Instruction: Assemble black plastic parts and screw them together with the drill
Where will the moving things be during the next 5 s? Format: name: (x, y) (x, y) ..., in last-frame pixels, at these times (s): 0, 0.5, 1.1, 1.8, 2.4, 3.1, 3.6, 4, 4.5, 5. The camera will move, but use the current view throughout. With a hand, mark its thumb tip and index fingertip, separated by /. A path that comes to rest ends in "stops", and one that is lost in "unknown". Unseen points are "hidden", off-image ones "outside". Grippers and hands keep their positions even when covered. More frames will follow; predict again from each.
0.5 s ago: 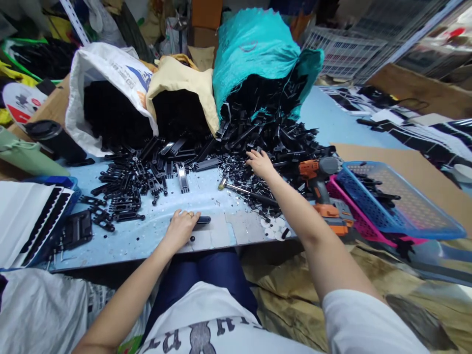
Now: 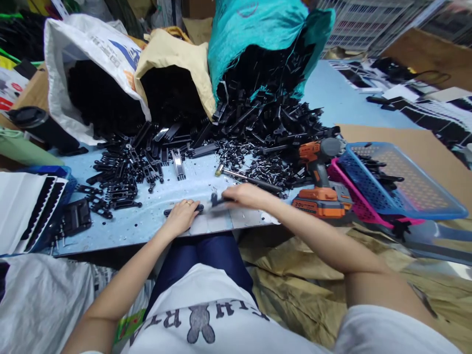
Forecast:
black plastic channel base: (184, 210) (182, 214) (194, 206) (193, 208) (197, 209) (196, 208) (196, 210) (196, 210) (209, 276) (186, 206)
black plastic T-shaped arm: (223, 201) (212, 215) (221, 213) (221, 213) (221, 213) (221, 213) (226, 209) (221, 210) (232, 299) hidden
left hand: (197, 213)/(199, 203) (205, 221)/(198, 207) (192, 159)/(193, 158) (171, 203)/(169, 202) (181, 206)/(180, 206) (177, 212)/(181, 207) (212, 219)/(207, 202) (212, 218)/(206, 204) (196, 244)/(202, 239) (197, 206)/(184, 198)
right hand: (226, 200)/(226, 194) (208, 218)/(212, 213) (223, 204)/(223, 198) (217, 197)/(217, 199) (204, 183)/(201, 174) (208, 194)/(210, 194) (215, 214)/(211, 205) (217, 216)/(211, 205) (220, 266)/(211, 262) (171, 170)/(173, 152)

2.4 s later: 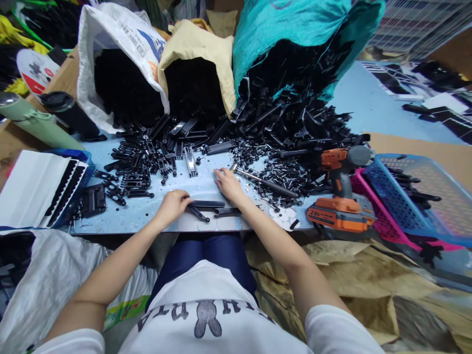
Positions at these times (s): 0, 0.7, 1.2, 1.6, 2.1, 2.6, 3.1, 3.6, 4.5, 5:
black plastic channel base: (207, 205) (207, 204) (206, 206) (206, 206) (218, 273) (196, 201) (190, 170) stops
black plastic T-shaped arm: (231, 212) (231, 212) (237, 208) (231, 209) (241, 298) hidden hidden hidden hidden hidden
black plastic channel base: (190, 161) (190, 161) (190, 161) (190, 161) (190, 161) (186, 158) (208, 167) (213, 199) (212, 203) (207, 200)
short black plastic link: hidden hidden hidden hidden hidden hidden hidden (132, 182) (193, 203) (198, 199)
left hand: (193, 200)/(191, 201) (188, 206)/(193, 201) (222, 217)/(218, 199) (222, 216)/(218, 201) (208, 239)/(213, 236) (208, 202)/(196, 193) (130, 185)/(134, 175) (141, 189)/(140, 182) (195, 204)/(197, 191) (195, 198)/(198, 185)
right hand: (217, 180)/(215, 171) (222, 191)/(223, 192) (226, 212)/(222, 202) (228, 214)/(222, 203) (236, 265)/(224, 259) (185, 164)/(189, 145) (206, 169)/(204, 167) (213, 206)/(217, 192) (208, 201)/(204, 186) (206, 206)/(204, 186)

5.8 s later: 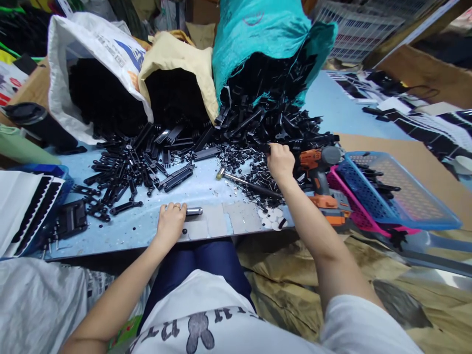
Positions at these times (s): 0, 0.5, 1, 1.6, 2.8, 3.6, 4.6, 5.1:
black plastic channel base: (186, 212) (182, 215) (181, 219) (179, 218) (192, 213) (193, 217) (203, 239) (190, 226)
black plastic T-shaped arm: (265, 149) (213, 225) (211, 222) (210, 217) (223, 219) (219, 216) (218, 245) hidden
left hand: (183, 214)/(188, 204) (195, 215)/(198, 207) (206, 233)/(200, 212) (202, 225)/(197, 212) (172, 212)/(171, 207) (200, 226)/(202, 212) (201, 228)/(193, 231) (194, 242)/(192, 211)
right hand: (267, 155)/(264, 150) (215, 228)/(219, 219) (212, 226)/(215, 219) (212, 217)/(211, 214) (210, 171)/(207, 169) (214, 213)/(209, 213) (221, 236)/(228, 230) (173, 199)/(164, 198)

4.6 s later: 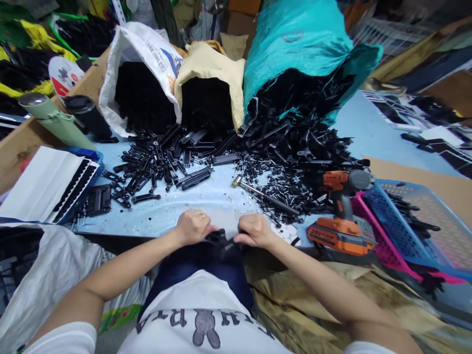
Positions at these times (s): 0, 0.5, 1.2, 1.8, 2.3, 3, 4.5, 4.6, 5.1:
black plastic channel base: (217, 239) (207, 224) (202, 183) stops
black plastic channel base: (225, 158) (225, 158) (223, 160) (212, 208) (215, 207) (211, 212) (272, 240) (341, 240) (403, 204)
short black plastic link: hidden hidden hidden (155, 167) (198, 202) (204, 203) (245, 235) (239, 229) (216, 202)
left hand: (218, 228)/(208, 230) (210, 239)/(210, 210) (193, 169)/(188, 161) (162, 169)/(158, 163) (198, 203)/(202, 195) (202, 202)/(205, 191) (240, 240)/(236, 229) (237, 234)/(236, 214) (168, 170)/(162, 166)
right hand: (235, 240)/(242, 235) (193, 196)/(184, 193) (220, 161)/(217, 157) (213, 209)/(206, 201) (214, 198)/(210, 190) (211, 210)/(210, 193) (266, 244)/(273, 235) (325, 234)/(333, 232) (366, 202)/(387, 199)

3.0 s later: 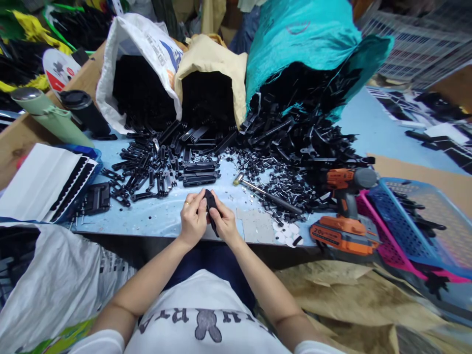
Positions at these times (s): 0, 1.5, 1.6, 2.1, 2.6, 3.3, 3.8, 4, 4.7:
black plastic channel base: (212, 210) (290, 245) (364, 245) (414, 204) (216, 198) (212, 195) (207, 212) (198, 210) (196, 219)
short black plastic link: (204, 202) (247, 234) (241, 228) (217, 201) (198, 180) (204, 191) hidden hidden hidden
black plastic T-shaped arm: hidden hidden hidden hidden hidden hidden hidden (275, 124) (226, 230)
left hand: (203, 201)/(206, 189) (242, 239)/(238, 228) (239, 233)/(237, 213) (167, 167)/(161, 164) (190, 180)/(193, 174) (204, 197)/(206, 184) (206, 213)/(219, 208) (202, 211)/(210, 204) (221, 218)/(219, 218)
right hand: (212, 209)/(210, 191) (269, 244)/(276, 235) (331, 234)/(339, 231) (373, 200)/(394, 197) (216, 184)/(212, 178) (207, 204)/(207, 184) (263, 133)/(258, 125) (268, 134)/(264, 130) (229, 234)/(230, 227)

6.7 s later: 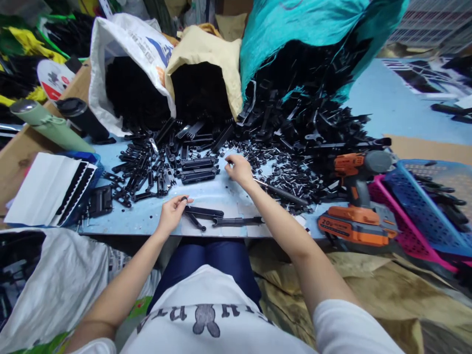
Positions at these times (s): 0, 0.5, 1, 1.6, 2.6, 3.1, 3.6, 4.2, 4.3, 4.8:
black plastic channel base: (204, 212) (205, 213) (205, 213) (227, 265) (196, 164) stops
black plastic T-shaped arm: (238, 221) (238, 221) (233, 221) (246, 278) hidden hidden hidden hidden hidden hidden
black plastic channel base: hidden hidden hidden hidden (219, 214) (209, 206) (217, 219) (212, 217) (209, 215) (205, 215)
short black plastic link: hidden hidden hidden hidden (146, 176) (189, 211) (200, 213) (198, 213) (192, 217) (192, 224)
left hand: (187, 200)/(188, 196) (186, 211)/(189, 204) (209, 222)/(209, 209) (204, 263)/(224, 240) (151, 181)/(151, 176) (190, 209)/(180, 194) (201, 214)/(203, 200) (197, 211)/(196, 199) (196, 216)/(191, 202) (198, 226)/(194, 210)
right hand: (228, 166)/(225, 163) (222, 211)/(220, 209) (224, 226)/(230, 212) (230, 225)/(214, 213) (222, 218)/(212, 215) (206, 211)/(209, 196) (213, 205)/(209, 193) (209, 201)/(204, 187) (221, 169)/(219, 160) (251, 108)/(258, 98)

